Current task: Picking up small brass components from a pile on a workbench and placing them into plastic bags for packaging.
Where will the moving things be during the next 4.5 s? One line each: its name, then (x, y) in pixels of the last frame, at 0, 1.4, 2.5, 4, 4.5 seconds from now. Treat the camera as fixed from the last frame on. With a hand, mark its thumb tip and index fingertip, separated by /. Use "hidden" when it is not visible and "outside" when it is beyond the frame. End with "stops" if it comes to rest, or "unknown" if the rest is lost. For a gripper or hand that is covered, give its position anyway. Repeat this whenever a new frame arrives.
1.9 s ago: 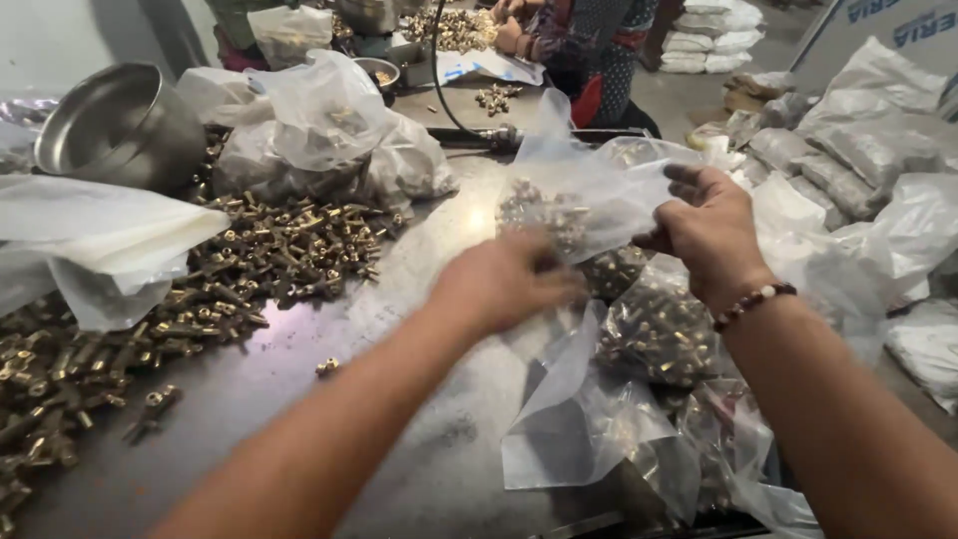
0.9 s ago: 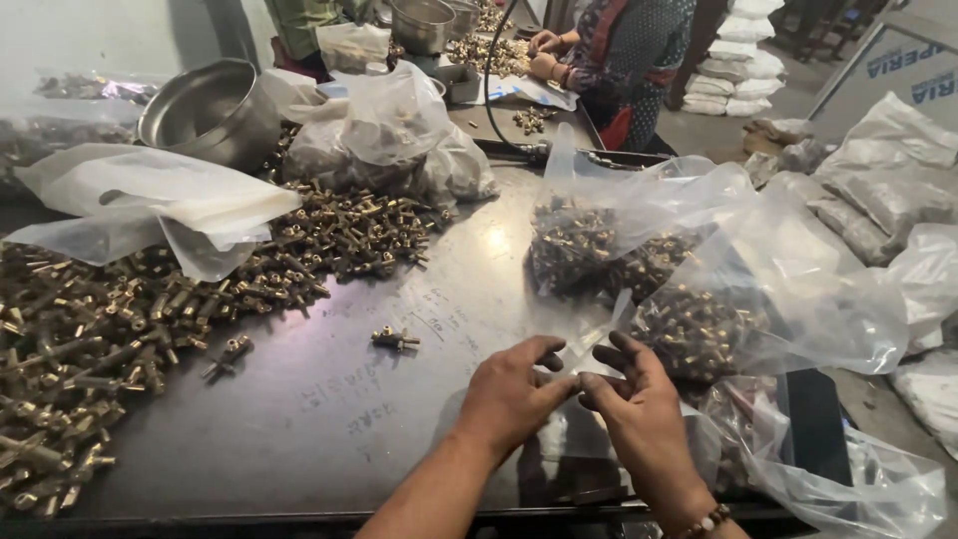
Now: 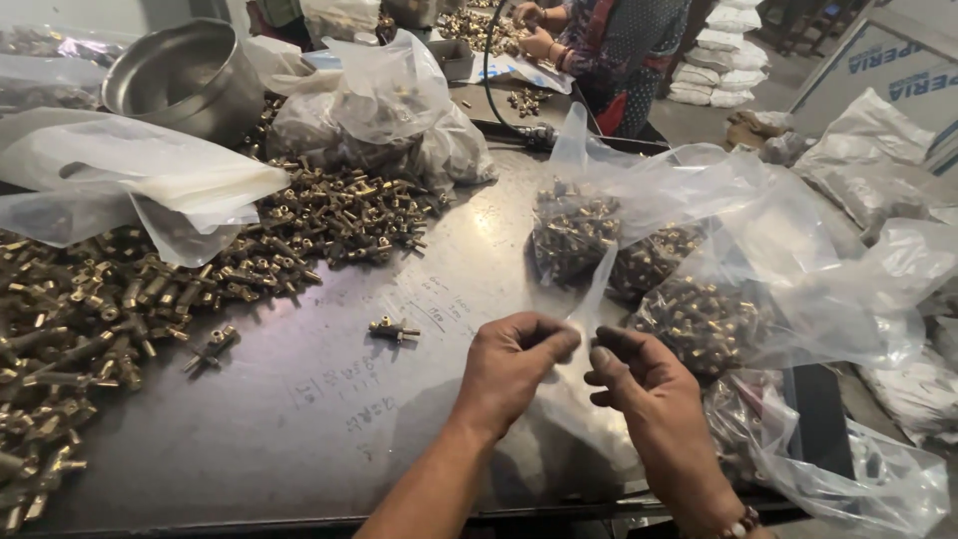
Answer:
handful of brass fittings: hidden hidden hidden (311, 411) (382, 424)
left hand: (574, 335)/(573, 341) (556, 359)/(582, 309) (434, 376)/(423, 333) (260, 418)/(269, 366) (354, 449)/(383, 376)
right hand: (600, 356)/(597, 336) (603, 366)/(608, 323) (580, 425)/(583, 364) (586, 419)/(591, 361) (586, 421)/(592, 360)

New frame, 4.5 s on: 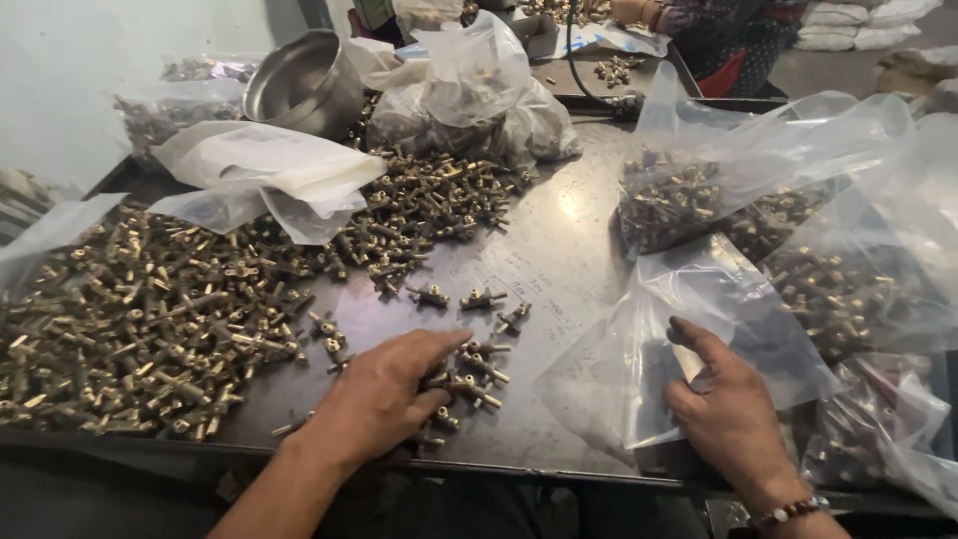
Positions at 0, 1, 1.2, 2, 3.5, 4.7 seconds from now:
clear plastic packing bag: (686, 341) (691, 337) (693, 338) (689, 336) (671, 335) (643, 345)
handful of brass fittings: (467, 374) (488, 371) (488, 371) (488, 371) (499, 380) (621, 365)
left hand: (443, 393)/(466, 330) (373, 393)/(371, 366) (363, 344)/(366, 318) (439, 328)/(441, 308) (518, 409)/(511, 356) (608, 340)/(621, 300)
right hand: (671, 384)/(678, 323) (675, 381)/(679, 320) (675, 380)/(681, 322) (674, 382)/(671, 328) (668, 371)/(663, 306) (625, 385)/(640, 308)

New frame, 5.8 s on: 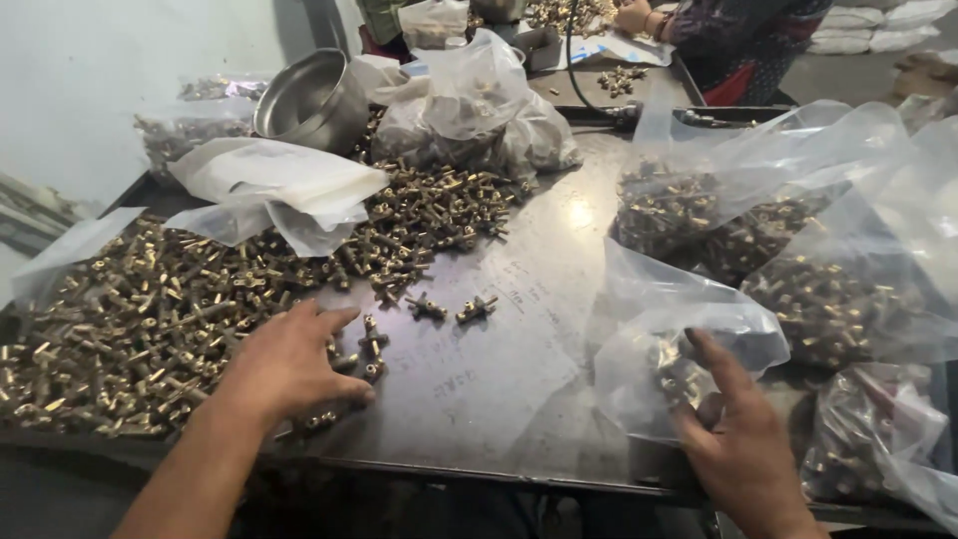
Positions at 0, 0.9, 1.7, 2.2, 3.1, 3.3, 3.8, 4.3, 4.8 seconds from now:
clear plastic packing bag: (681, 341) (675, 344) (670, 330) (647, 330) (636, 348) (625, 325) (650, 341) stops
handful of brass fittings: (356, 359) (468, 391) (519, 386) (482, 335) (656, 265) (608, 342) hidden hidden hidden
handful of brass fittings: hidden hidden hidden hidden hidden (279, 364) (286, 353) (419, 391) (484, 403)
left hand: (365, 396)/(354, 307) (483, 324)/(454, 300) (530, 411)/(516, 377) (521, 336)/(497, 328) (692, 270)/(683, 241) (606, 326)/(603, 296) (298, 393)/(267, 320) (412, 440)/(417, 321) (365, 394)/(352, 361)
right hand: (678, 412)/(696, 333) (663, 400)/(691, 335) (685, 392)/(696, 292) (666, 378)/(661, 271) (645, 360)/(640, 283) (654, 347)/(652, 278) (655, 406)/(688, 351) (651, 401)/(678, 358) (647, 394)/(677, 351)

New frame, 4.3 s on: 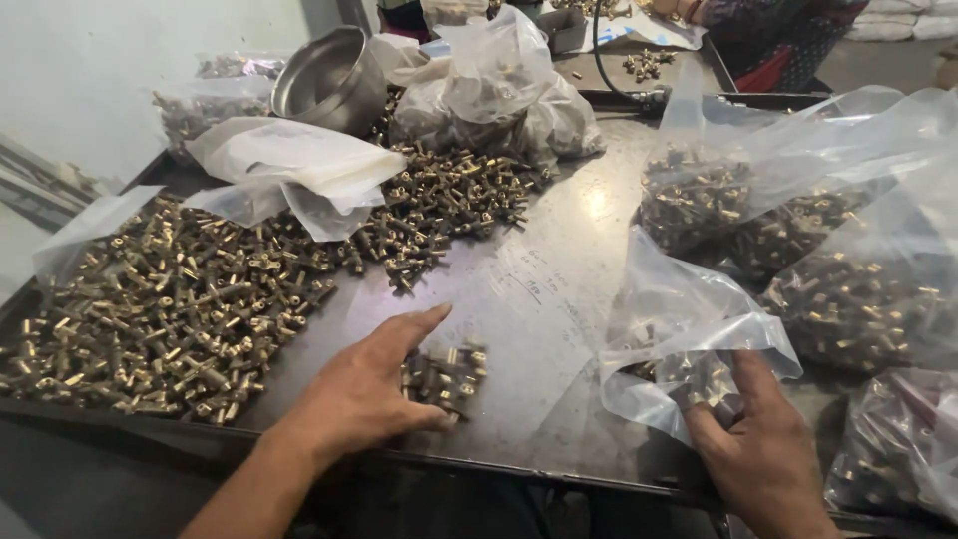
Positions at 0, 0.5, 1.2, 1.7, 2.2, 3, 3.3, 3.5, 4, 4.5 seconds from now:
clear plastic packing bag: (686, 341) (688, 339) (694, 337) (691, 336) (677, 327) (682, 337) (689, 326) (709, 309) (673, 334) (678, 330)
handful of brass fittings: (446, 377) (510, 391) (510, 391) (516, 390) (550, 393) (669, 282) (683, 328) hidden hidden hidden
handful of brass fittings: hidden hidden hidden hidden hidden hidden hidden (427, 260) (416, 257) (470, 332)
left hand: (438, 426)/(445, 306) (391, 378)/(377, 344) (463, 381)/(461, 348) (507, 400)/(489, 337) (566, 427)/(561, 382) (696, 303)/(685, 266) (674, 312)/(669, 264) (619, 317)/(616, 290) (438, 284)/(427, 241) (423, 370)/(424, 307)
right hand: (685, 396)/(714, 353) (682, 389)/(715, 346) (691, 391)/(714, 341) (689, 392)/(713, 344) (704, 393)/(724, 314) (692, 371)/(691, 279) (728, 353)/(715, 269) (733, 341)/(745, 270) (696, 406)/(725, 347) (698, 397)/(731, 337)

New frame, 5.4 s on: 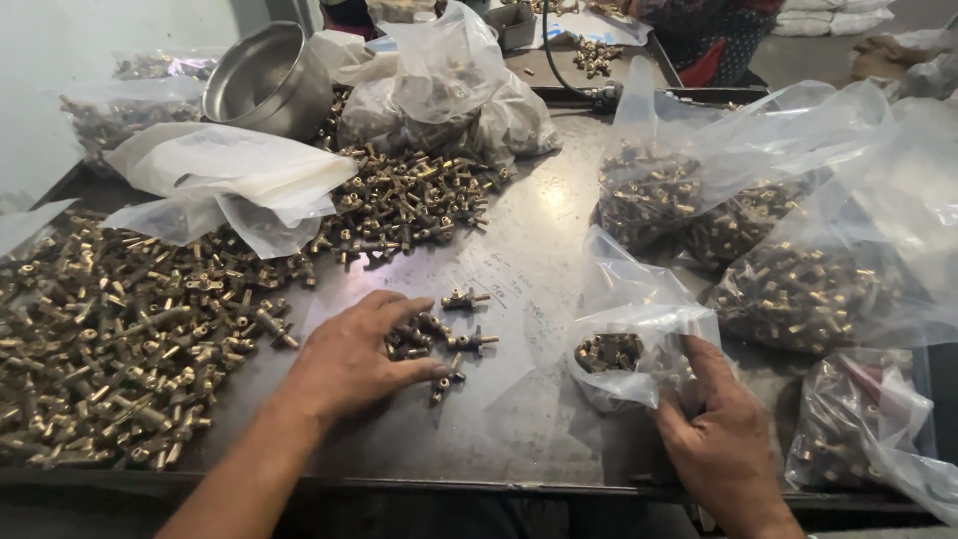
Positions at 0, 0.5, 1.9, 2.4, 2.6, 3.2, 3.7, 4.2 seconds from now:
clear plastic packing bag: (638, 326) (633, 323) (627, 328) (659, 335) (668, 325) (647, 319) (632, 330) (632, 329)
handful of brass fittings: (434, 344) (499, 364) (496, 405) (698, 325) (669, 335) hidden hidden hidden
handful of brass fittings: hidden hidden hidden hidden hidden (404, 234) (412, 236) (469, 350)
left hand: (444, 376)/(435, 302) (527, 390)/(504, 348) (514, 425)/(494, 387) (713, 341)/(681, 299) (666, 358)/(658, 274) (537, 302)/(518, 263) (450, 255)/(434, 230) (423, 315)/(420, 286)
right hand: (662, 389)/(687, 333) (656, 388)/(683, 331) (673, 371)/(658, 280) (665, 370)/(658, 267) (695, 372)/(683, 271) (696, 362)/(706, 314) (666, 419)/(685, 360) (666, 420)/(684, 358)

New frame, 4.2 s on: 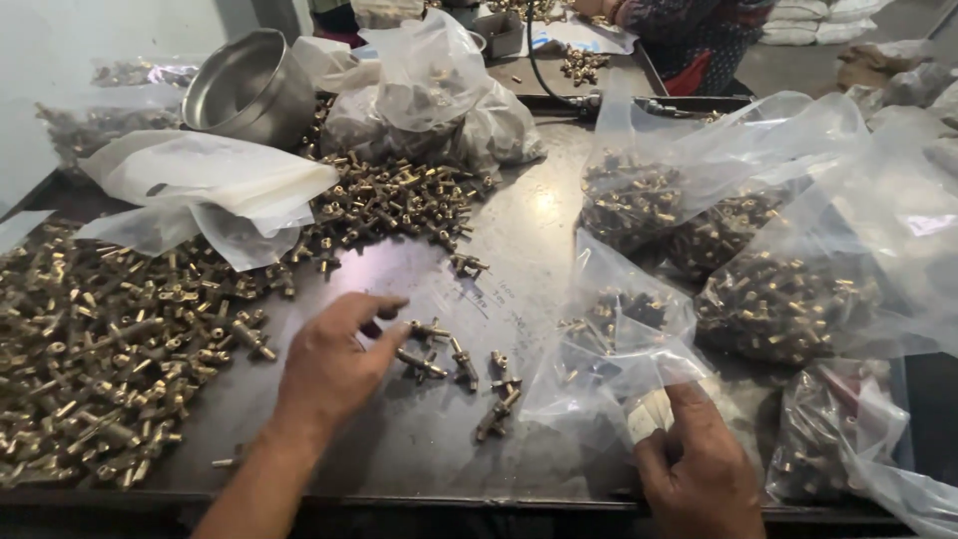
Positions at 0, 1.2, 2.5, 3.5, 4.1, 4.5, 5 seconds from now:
handful of brass fittings: (449, 367) (506, 417) hidden hidden hidden hidden hidden
handful of brass fittings: hidden hidden hidden (441, 321) (450, 314) (460, 310) (502, 346)
left hand: (402, 332)/(399, 301) (519, 443)/(511, 401) (499, 311)/(479, 279) (395, 370)/(387, 302) (407, 324)/(394, 301) (433, 299)/(411, 271) (521, 359)/(507, 327)
right hand: (652, 435)/(668, 371) (662, 436)/(684, 361) (656, 415)/(673, 342) (644, 441)/(651, 355) (642, 436)/(659, 349) stops

